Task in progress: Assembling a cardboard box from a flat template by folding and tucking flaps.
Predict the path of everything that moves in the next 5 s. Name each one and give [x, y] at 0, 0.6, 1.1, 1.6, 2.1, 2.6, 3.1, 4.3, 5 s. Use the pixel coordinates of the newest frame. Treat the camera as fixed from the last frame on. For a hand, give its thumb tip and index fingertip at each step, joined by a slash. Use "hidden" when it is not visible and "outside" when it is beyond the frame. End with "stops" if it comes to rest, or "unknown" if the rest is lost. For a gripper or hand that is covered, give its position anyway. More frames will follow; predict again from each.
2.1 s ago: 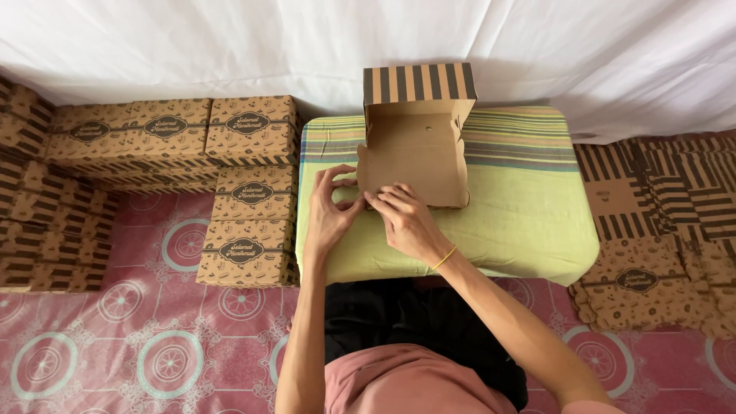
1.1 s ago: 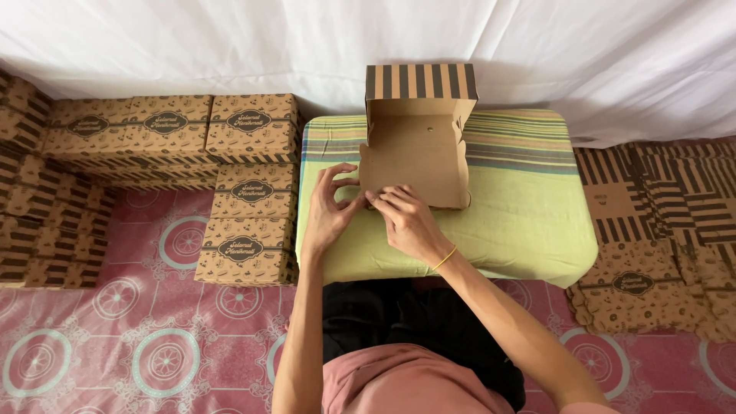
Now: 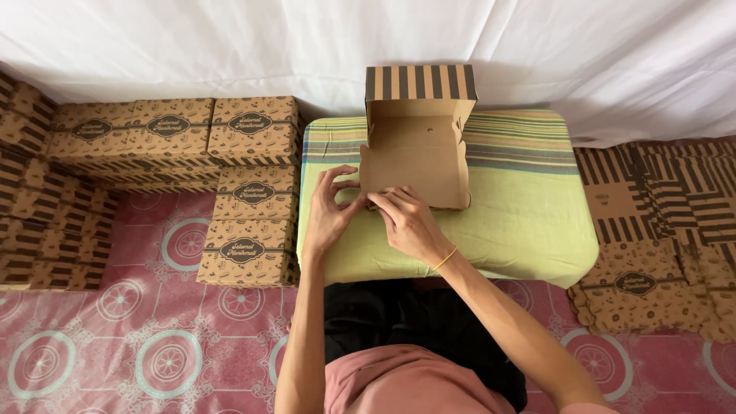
left hand: [368, 196]/[357, 170] [368, 197]/[361, 173] [369, 199]/[372, 189] [371, 198]/[373, 194] [368, 197]/[371, 193] [368, 203]/[371, 189] [370, 203]/[373, 203] [461, 206]/[459, 195] [454, 202]/[452, 195]
right hand: [382, 206]/[367, 196] [384, 207]/[366, 196] [377, 197]/[373, 202] [384, 197]/[374, 204] [383, 198]/[377, 205] [378, 197]/[379, 204] [468, 189]/[471, 183] [470, 193]/[459, 195] [459, 202]/[455, 193]

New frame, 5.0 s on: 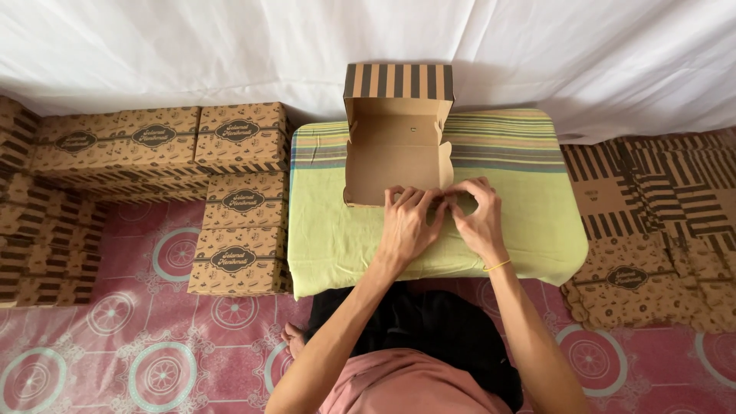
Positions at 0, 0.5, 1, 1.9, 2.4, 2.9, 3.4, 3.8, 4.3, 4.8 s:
left hand: [443, 204]/[440, 197] [443, 205]/[441, 200] [439, 206]/[447, 198] [441, 202]/[442, 198] [440, 199]/[441, 197] [436, 199]/[439, 188] [436, 203]/[434, 172] [435, 201]/[433, 169] [436, 199]/[436, 170] [430, 198]/[430, 164]

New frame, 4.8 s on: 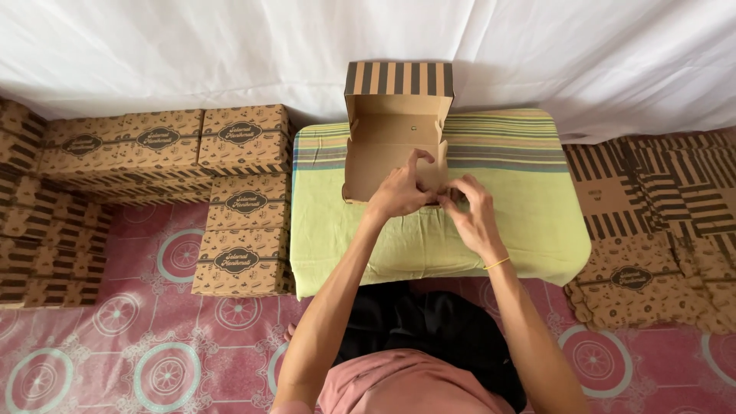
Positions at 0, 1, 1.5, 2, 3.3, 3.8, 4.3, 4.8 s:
brown printed cardboard box: [398, 135] [408, 141] [411, 141] [419, 131] [410, 138] [414, 131] [415, 139] [419, 164]
left hand: [431, 198]/[432, 164] [374, 209]/[364, 198] [421, 219]/[418, 211] [369, 174]/[360, 149] [339, 189]/[341, 184] [370, 142]/[359, 134] [377, 147]/[361, 132] [352, 152]/[357, 131]
right hand: [439, 198]/[439, 193] [456, 196]/[455, 199] [456, 194]/[485, 148] [447, 195]/[471, 179] [472, 86]/[479, 50] [451, 134]/[461, 102] [455, 148]/[461, 123] [471, 147]/[471, 131]

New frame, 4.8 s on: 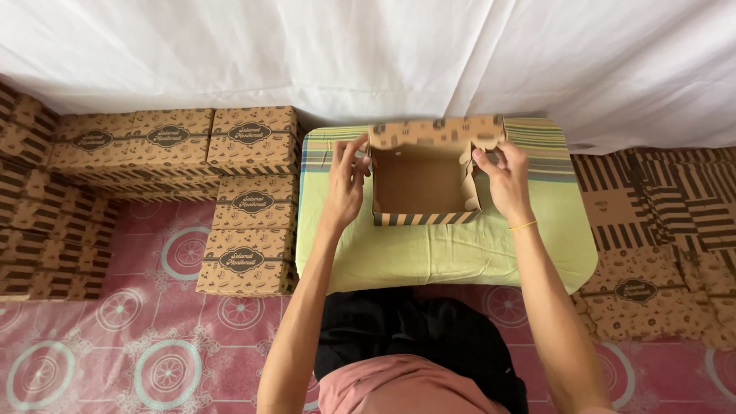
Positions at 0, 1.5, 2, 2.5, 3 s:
brown printed cardboard box: [428, 170] [421, 185] stops
left hand: [362, 157]/[369, 136] [377, 227]/[379, 199] [427, 183]/[426, 155] [423, 177]/[427, 147] [386, 200]/[379, 177]
right hand: [480, 155]/[481, 139] [467, 223]/[472, 198] [440, 184]/[440, 145] [438, 182]/[434, 144] [460, 193]/[454, 157]

